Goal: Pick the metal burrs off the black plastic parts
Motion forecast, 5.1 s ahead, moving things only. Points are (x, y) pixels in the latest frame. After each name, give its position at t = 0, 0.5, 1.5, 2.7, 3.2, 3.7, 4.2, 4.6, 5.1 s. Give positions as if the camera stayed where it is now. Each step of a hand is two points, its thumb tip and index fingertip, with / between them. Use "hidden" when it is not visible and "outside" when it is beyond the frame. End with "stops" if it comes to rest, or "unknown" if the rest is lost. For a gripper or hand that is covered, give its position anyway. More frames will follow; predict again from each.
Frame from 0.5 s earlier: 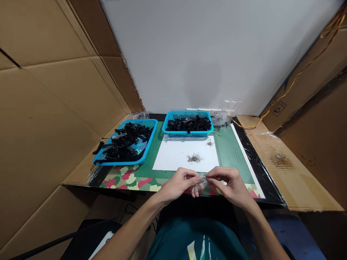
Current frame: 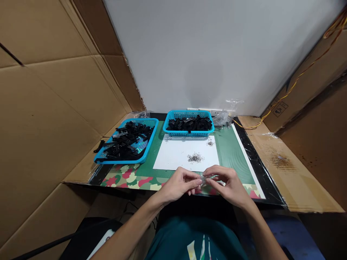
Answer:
small clear plastic zip bag: (203, 183) (202, 183) (204, 181) (199, 176) (197, 175) (205, 175) (194, 164) (193, 164) (197, 169)
left hand: (206, 182)/(204, 190) (205, 181)/(202, 192) (204, 172)/(204, 184) (197, 161)/(203, 174) (190, 156)/(196, 161) (201, 164)/(200, 164) (189, 157)/(190, 159) (186, 158)/(185, 160) (191, 160)/(193, 161)
right hand: (207, 179)/(203, 177) (203, 179)/(202, 181) (207, 171)/(205, 169) (205, 167)/(205, 164) (204, 169)/(205, 171) (212, 164)/(213, 166) (206, 170)/(205, 172) (201, 173)/(201, 176) (210, 164)/(206, 164)

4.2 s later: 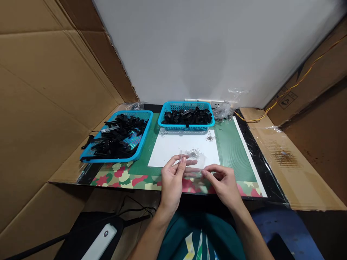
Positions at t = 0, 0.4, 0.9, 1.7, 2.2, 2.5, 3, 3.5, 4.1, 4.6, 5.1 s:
small clear plastic zip bag: (192, 164) (191, 163) (196, 169) (204, 184) (204, 196) (200, 186) (202, 179) (204, 182) (199, 184) stops
left hand: (186, 157)/(187, 158) (183, 158)/(182, 158) (188, 160)/(190, 160) (206, 175)/(204, 176) (203, 175)/(200, 178) (194, 164)/(192, 167) (192, 161)/(190, 159) (198, 168)/(195, 161) (199, 169)/(198, 165) (197, 167)/(196, 166) (202, 171)/(200, 167)
right hand: (205, 171)/(204, 171) (200, 174)/(200, 177) (210, 164)/(206, 163) (211, 173)/(211, 179) (203, 182)/(204, 186) (214, 164)/(208, 158) (211, 163)/(206, 162) (222, 171)/(221, 175) (205, 165)/(204, 167) stops

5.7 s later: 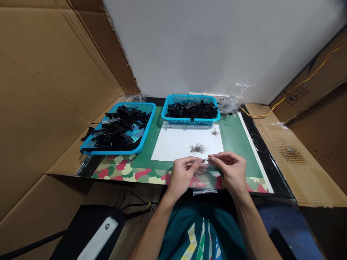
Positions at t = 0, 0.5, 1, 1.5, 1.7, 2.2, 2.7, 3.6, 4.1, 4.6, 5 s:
small clear plastic zip bag: (205, 177) (203, 177) (206, 176) (206, 179) (206, 179) (211, 181) (209, 183) (211, 184) (210, 185) (213, 185) (209, 183)
left hand: (204, 159)/(205, 162) (203, 160)/(204, 161) (203, 162)/(204, 159) (207, 164)/(205, 161) (207, 165)/(204, 160) (206, 165)/(205, 160) (206, 167)/(205, 161) (208, 167)/(209, 173) (208, 171)/(208, 174) (207, 173)/(207, 179) (205, 170)/(208, 175)
right hand: (210, 159)/(213, 157) (207, 159)/(206, 158) (210, 161)/(209, 160) (211, 164)/(209, 163) (211, 161)/(207, 159) (210, 162)/(208, 164) (210, 163)/(209, 166) (210, 164)/(210, 166) (210, 168)/(210, 168) stops

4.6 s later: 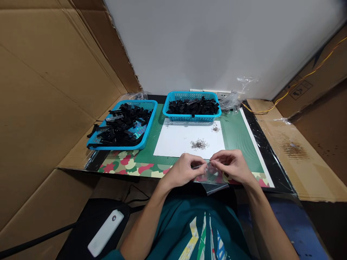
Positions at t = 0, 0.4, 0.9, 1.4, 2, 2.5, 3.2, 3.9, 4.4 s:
small clear plastic zip bag: (213, 178) (209, 177) (211, 179) (209, 175) (208, 181) (209, 183) (206, 182) stops
left hand: (207, 167)/(207, 173) (205, 165)/(208, 169) (203, 166)/(205, 170) (206, 165)/(210, 155) (202, 164)/(207, 166) (204, 168)/(205, 169) (201, 165)/(200, 168) (202, 167)/(203, 171) (200, 167)/(200, 171)
right hand: (210, 163)/(210, 164) (210, 161)/(211, 161) (209, 162)/(209, 160) (211, 160)/(209, 160) (209, 161)/(207, 164) (209, 165)/(207, 167) (208, 164)/(207, 165) (207, 167)/(207, 168) (208, 166)/(204, 168)

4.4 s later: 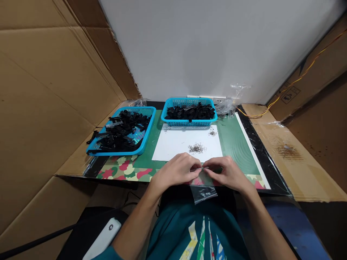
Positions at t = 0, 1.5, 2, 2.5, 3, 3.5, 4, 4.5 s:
right hand: (205, 170)/(202, 171) (213, 168)/(211, 175) (211, 166)/(211, 175) (209, 165)/(207, 172) (209, 169)/(208, 175) (212, 170)/(213, 179) (213, 169)/(211, 178) (210, 171)/(208, 175)

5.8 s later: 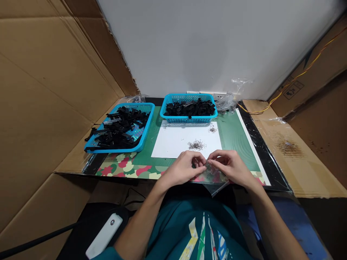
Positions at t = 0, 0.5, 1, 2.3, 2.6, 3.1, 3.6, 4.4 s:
small clear plastic zip bag: (213, 179) (211, 177) (210, 178) (206, 166) (207, 167) (204, 168) (205, 165) (203, 169)
left hand: (205, 167)/(206, 167) (209, 166)/(208, 167) (210, 166)/(209, 167) (206, 158)/(204, 162) (207, 160)/(206, 160) (207, 159)/(206, 162) (206, 158)/(207, 163) (200, 164)/(204, 174)
right hand: (208, 161)/(208, 165) (208, 161)/(207, 163) (210, 161)/(208, 163) (209, 156)/(207, 156) (209, 157)/(206, 150) (206, 158)/(204, 160) (208, 160)/(206, 161) (204, 164)/(204, 167)

